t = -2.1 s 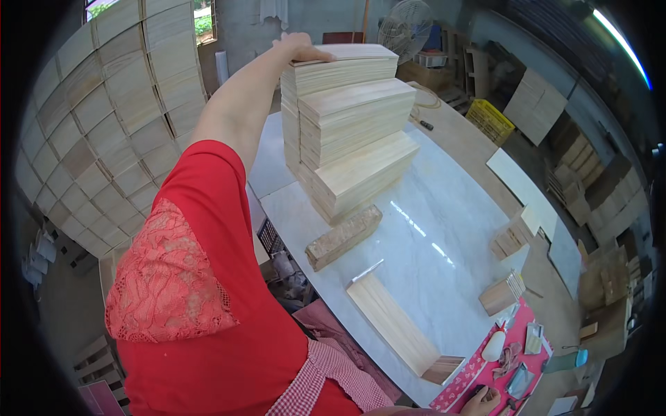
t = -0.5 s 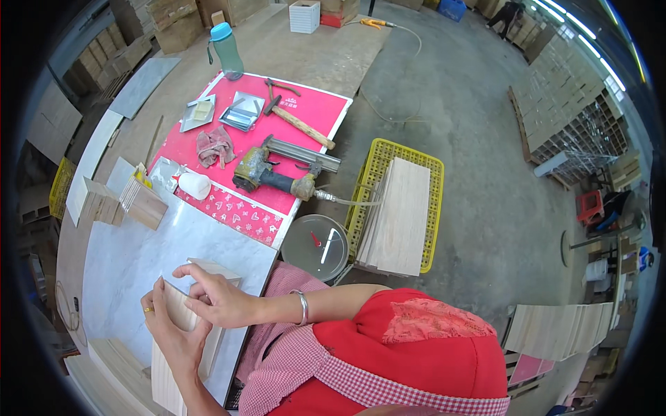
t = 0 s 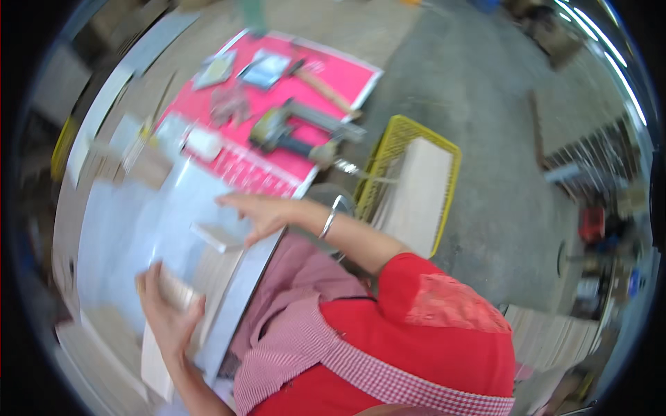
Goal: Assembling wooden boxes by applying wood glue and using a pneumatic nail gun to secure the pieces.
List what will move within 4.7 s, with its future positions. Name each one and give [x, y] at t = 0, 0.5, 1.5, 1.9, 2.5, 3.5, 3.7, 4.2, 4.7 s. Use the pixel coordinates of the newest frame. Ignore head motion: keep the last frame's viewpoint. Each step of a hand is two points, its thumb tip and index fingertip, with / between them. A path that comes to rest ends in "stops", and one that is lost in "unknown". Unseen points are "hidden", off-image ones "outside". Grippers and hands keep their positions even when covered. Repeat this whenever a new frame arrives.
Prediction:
long pale wooden plank: [161, 338] [168, 322] [172, 306] [175, 307] [175, 307] [176, 308] [177, 306] [183, 299] [182, 290]
rectangular wooden box frame: [211, 286] [198, 309] [189, 305] [190, 307] [187, 308] [187, 309] [189, 308] [195, 314] [194, 309]
pneumatic nail gun: [293, 135] [293, 135] [293, 135] [293, 135] [293, 135] [293, 135] [293, 135] [298, 112] [246, 162]
left hand: [198, 301]/[158, 264] [216, 282]/[174, 250] [225, 271]/[185, 237] [227, 270]/[187, 238] [226, 267]/[187, 236] [224, 266]/[185, 236] [224, 264]/[184, 234] [227, 253]/[187, 225] [229, 250]/[190, 223]
right hand: [248, 242]/[218, 197] [242, 262]/[203, 230] [241, 264]/[203, 232] [242, 265]/[203, 233] [249, 294]/[220, 258] [231, 298]/[200, 246] [264, 284]/[237, 245] [309, 133]/[305, 108] [258, 185]/[240, 162]

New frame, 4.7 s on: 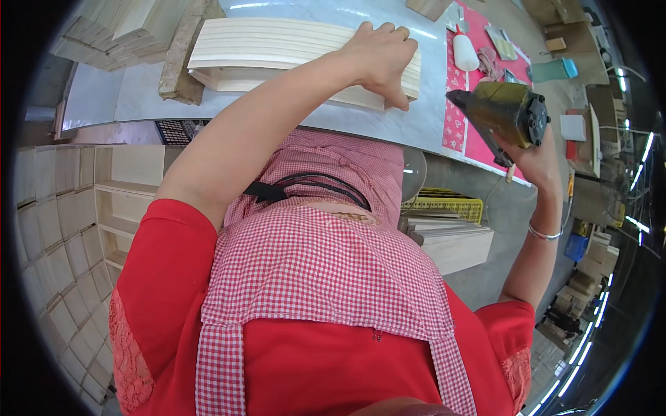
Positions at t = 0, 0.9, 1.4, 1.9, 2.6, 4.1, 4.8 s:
long pale wooden plank: [307, 48] [307, 48] [307, 53] [305, 54] [308, 58] [375, 60] [376, 62]
rectangular wooden box frame: [304, 71] [305, 70] [306, 73] [304, 73] [302, 80] [362, 77] [363, 77]
pneumatic nail gun: [505, 116] [487, 103] [489, 63] [484, 56] [520, 114] [470, 16] [489, 28]
left hand: [397, 101]/[406, 50] [402, 101]/[407, 54] [405, 106]/[400, 58] [404, 107]/[401, 60] [305, 98]/[293, 74] [333, 91]/[334, 30] [334, 93]/[334, 31]
right hand: [498, 133]/[506, 112] [483, 127]/[492, 97] [481, 84]/[487, 66] [482, 79]/[486, 56] [511, 132]/[517, 109] [468, 53]/[465, 19] [481, 53]/[485, 28]

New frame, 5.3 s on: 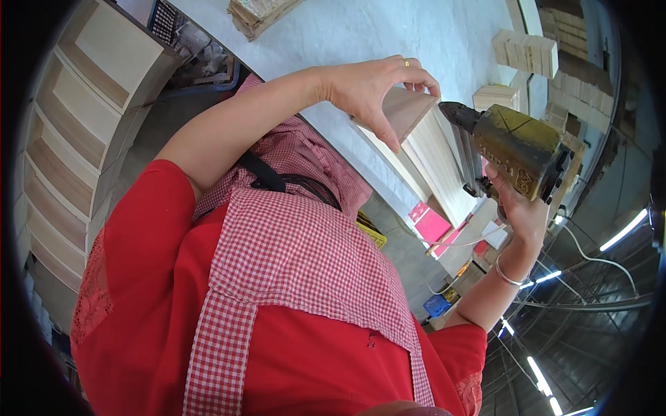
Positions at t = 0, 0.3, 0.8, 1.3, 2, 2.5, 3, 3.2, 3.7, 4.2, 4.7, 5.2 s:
long pale wooden plank: [439, 161] [439, 161] [440, 160] [446, 166] [445, 171] [443, 175] [445, 126] [437, 103] [433, 101] [433, 101] [433, 101] [381, 142]
rectangular wooden box frame: [420, 158] [420, 158] [421, 157] [425, 160] [423, 161] [422, 163] [409, 137] [406, 113] [408, 114] [408, 114] [408, 114] [416, 136]
pneumatic nail gun: [512, 149] [511, 146] [513, 141] [502, 161] [498, 158] [497, 155] [522, 214] [486, 221] [444, 199] [451, 215] [450, 224] [450, 224]
left hand: [388, 145]/[433, 95] [388, 146]/[433, 95] [389, 140]/[434, 93] [383, 131]/[424, 70] [388, 100]/[414, 74] [387, 100]/[412, 73] [380, 74]/[380, 43] [382, 54]/[366, 28] [502, 379]/[483, 364] [493, 358]/[473, 354] [438, 57]/[431, 74] [407, 3]/[390, 19]
right hand: [487, 171]/[506, 150] [485, 167]/[504, 148] [486, 165]/[501, 145] [476, 181]/[493, 160] [469, 181]/[489, 158] [469, 179]/[486, 158] [501, 218]/[515, 215] [469, 225]/[490, 220] [432, 206]/[456, 210] [437, 205]/[451, 209] [414, 194]/[430, 186] [472, 204]/[477, 188]

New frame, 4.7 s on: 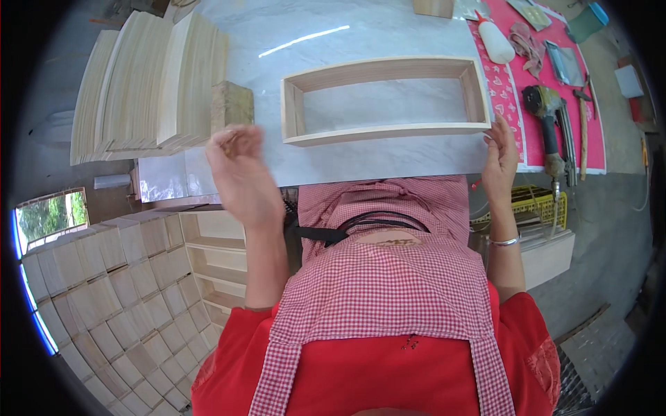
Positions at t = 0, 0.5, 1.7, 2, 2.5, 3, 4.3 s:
long pale wooden plank: [383, 70] [393, 139] [245, 60] [311, 60] [320, 41] [318, 54] [381, 42]
rectangular wooden box frame: [385, 101] [387, 111] [286, 27] [349, 24] [365, 21] [362, 41] [399, 80]
wooden-handled hammer: [584, 130] [584, 130] [582, 122] [582, 121] [496, 108] [393, 135] [597, 146]
left hand: [210, 154]/[246, 134] [239, 107]/[272, 99] [298, 67]/[262, 29] [364, 79]/[293, 36] [374, 83]/[305, 33] [374, 82]/[300, 31] [408, 43]/[403, 39]
right hand: [493, 138]/[498, 114] [521, 84]/[513, 63] [571, 77]/[580, 64] [579, 147]/[582, 154] [504, 172]/[512, 151] [433, 171]/[425, 142] [586, 166]/[592, 168]

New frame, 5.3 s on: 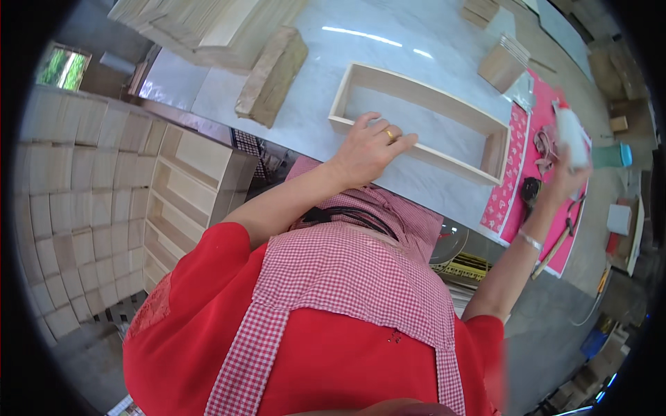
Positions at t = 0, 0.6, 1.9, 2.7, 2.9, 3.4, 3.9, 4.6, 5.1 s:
white glue bottle with red nozzle: [571, 137] [413, 120] [395, 75] [460, 94] [487, 112] [537, 158] [546, 181] [514, 202] [391, 134]
left hand: [389, 149]/[410, 137] [408, 179]/[428, 167] [411, 179]/[419, 171] [408, 177]/[415, 171] [407, 178]/[415, 171] [403, 178]/[413, 165] [401, 177]/[410, 163] [400, 176]/[408, 164] [395, 193]/[403, 181]
right hand: [568, 146]/[576, 151] [432, 129]/[463, 98] [403, 86]/[432, 60] [463, 102]/[491, 85] [488, 118]/[516, 105] [535, 159]/[559, 156] [543, 179]/[565, 178] [511, 206]/[536, 199] [390, 141]/[425, 117]

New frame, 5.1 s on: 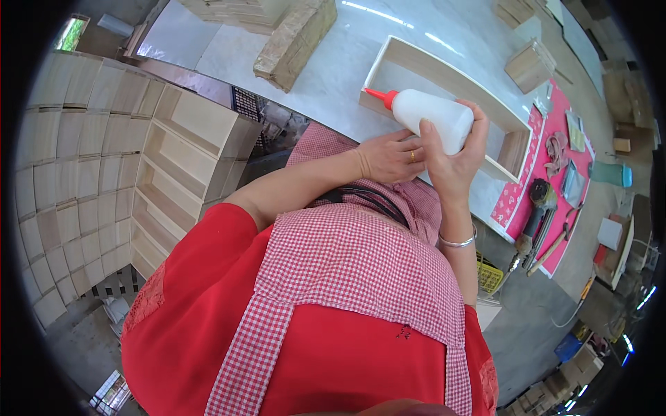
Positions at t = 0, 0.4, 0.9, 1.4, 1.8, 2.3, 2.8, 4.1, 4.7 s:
white glue bottle with red nozzle: [431, 118] [466, 144] [516, 198] [537, 226] [541, 216] [549, 142] [540, 133] stops
thin wide wooden panel: [476, 312] [476, 312] [476, 312] [476, 312] [476, 312] [476, 312] [476, 312] [549, 225] [426, 102]
left hand: [410, 175]/[421, 165] [414, 172]/[424, 161] [412, 167]/[423, 159] [411, 168]/[422, 157] [409, 167]/[421, 157] [403, 169]/[413, 158] [400, 156]/[416, 145] [415, 137]/[443, 122] [346, 103]/[341, 84]
right hand: [424, 124]/[461, 105] [459, 147]/[495, 133] [513, 197]/[539, 194] [539, 226]/[557, 229] [544, 217]/[557, 221] [542, 138]/[557, 152] [541, 274]/[533, 274] [529, 238]/[575, 232] [446, 143]/[454, 69]

